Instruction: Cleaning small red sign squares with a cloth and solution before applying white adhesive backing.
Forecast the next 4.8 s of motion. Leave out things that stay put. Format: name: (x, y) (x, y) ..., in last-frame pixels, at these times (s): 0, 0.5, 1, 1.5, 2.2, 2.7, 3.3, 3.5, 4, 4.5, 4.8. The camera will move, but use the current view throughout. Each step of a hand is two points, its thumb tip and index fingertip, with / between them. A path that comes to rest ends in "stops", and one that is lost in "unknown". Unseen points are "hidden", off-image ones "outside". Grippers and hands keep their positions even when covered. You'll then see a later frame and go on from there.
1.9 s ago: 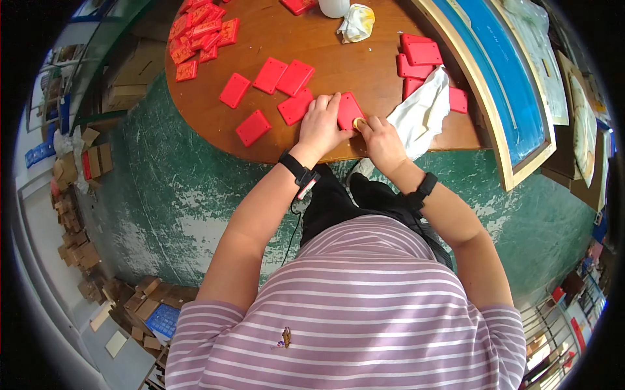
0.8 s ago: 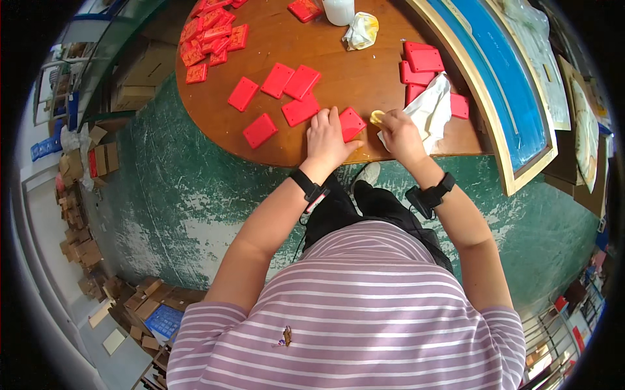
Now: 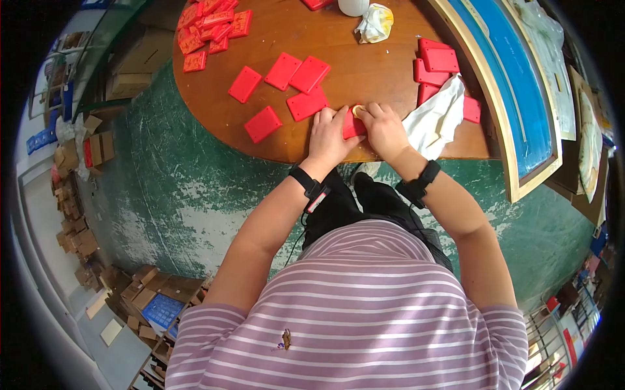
red plastic square: (353, 123) (352, 124) (352, 122) (354, 125) (350, 99) (296, 56) (302, 62) (304, 64) (318, 74) (339, 89) (312, 78)
small yellowish wiping pad: (358, 110) (362, 120) (370, 119) (381, 34) stops
white cloth: (436, 119) (436, 119) (436, 119) (436, 119) (434, 122) (369, 127) (422, 132) (389, 94) (299, 92) (345, 79) (241, 44)
left hand: (358, 139)/(346, 109) (357, 139)/(346, 109) (358, 137)/(347, 107) (356, 143)/(347, 110) (354, 100)/(351, 87) (287, 52)/(303, 41) (294, 61)/(313, 38) (297, 66)/(311, 41) (298, 14)/(380, 29) (319, 36)/(380, 41) (279, 15)/(360, 17)
right hand: (367, 132)/(360, 113) (370, 134)/(364, 120) (376, 131)/(369, 116) (406, 69)/(414, 48) (414, 142)/(420, 138) (345, 152)/(347, 128) (431, 123)/(428, 119) (402, 92)/(392, 84) (326, 62)/(342, 38) (378, 22)/(373, 21) (312, 57)/(331, 23)

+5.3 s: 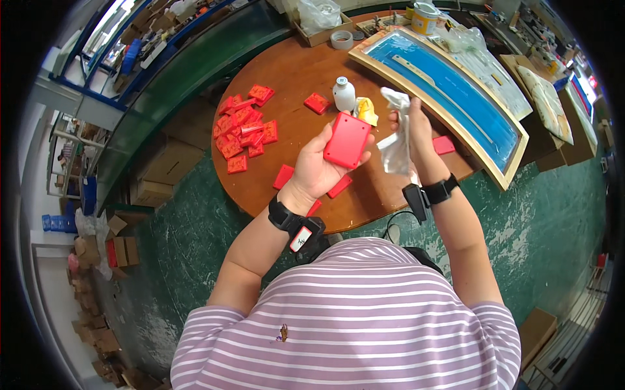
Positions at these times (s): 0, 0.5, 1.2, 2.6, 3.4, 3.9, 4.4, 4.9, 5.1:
red plastic square: (348, 140) (341, 156) (304, 119) (316, 131) (314, 122) (325, 117) (327, 132) (270, 180) (275, 182)
white cloth: (395, 135) (337, 129) (396, 148) (349, 147) (343, 135) (355, 129) (358, 147) (392, 176) (396, 171)
left hand: (329, 123)/(356, 117) (324, 127)/(349, 118) (271, 112)/(293, 78) (296, 118)/(306, 106) (299, 110)/(318, 94) (301, 106)/(323, 91) (310, 123)/(332, 111) (271, 167)/(272, 167) (284, 176)/(278, 178)
right hand: (413, 98)/(390, 107) (340, 143)/(336, 121) (408, 112)/(391, 123) (358, 128)/(341, 130) (339, 129)/(336, 112) (363, 101)/(348, 107) (356, 125)/(352, 128) (367, 167)/(370, 146) (331, 177)/(334, 149)

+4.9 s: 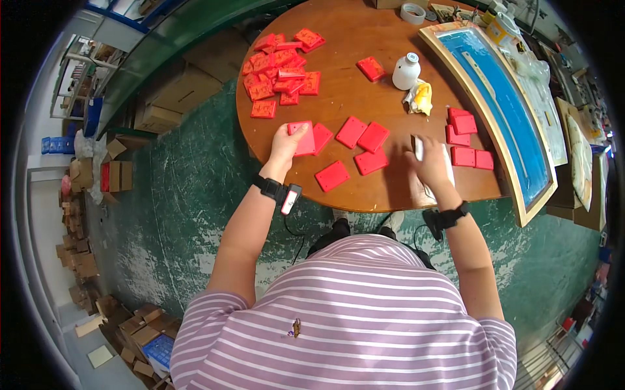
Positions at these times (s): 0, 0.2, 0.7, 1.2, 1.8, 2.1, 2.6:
red plastic square: (302, 137) (304, 139) (313, 140) (329, 169) (331, 176) (334, 170) (343, 128)
red plastic square: (320, 138) (320, 138) (314, 152) (334, 179) hidden hidden hidden
red plastic square: (373, 136) (369, 139) (365, 153) (403, 149) (473, 158) stops
red plastic square: (371, 161) (371, 161) (363, 159) (401, 154) hidden hidden hidden
red plastic square: (332, 175) (332, 175) (332, 175) (332, 175) (329, 190) (334, 185) (345, 138)
red plastic square: (483, 159) (483, 159) (483, 159) (483, 159) (472, 164) stops
left hand: (308, 123)/(307, 124) (317, 135)/(308, 136) (321, 141)/(310, 134) (335, 178)/(325, 157) (341, 188)/(322, 163) (347, 182)/(327, 160) (358, 136)/(341, 127)
right hand: (409, 155)/(418, 135) (368, 153)/(380, 124) (358, 164)/(378, 135) (397, 162)/(415, 133) (473, 172)/(475, 141) (475, 175)/(481, 146) (473, 178)/(480, 149)

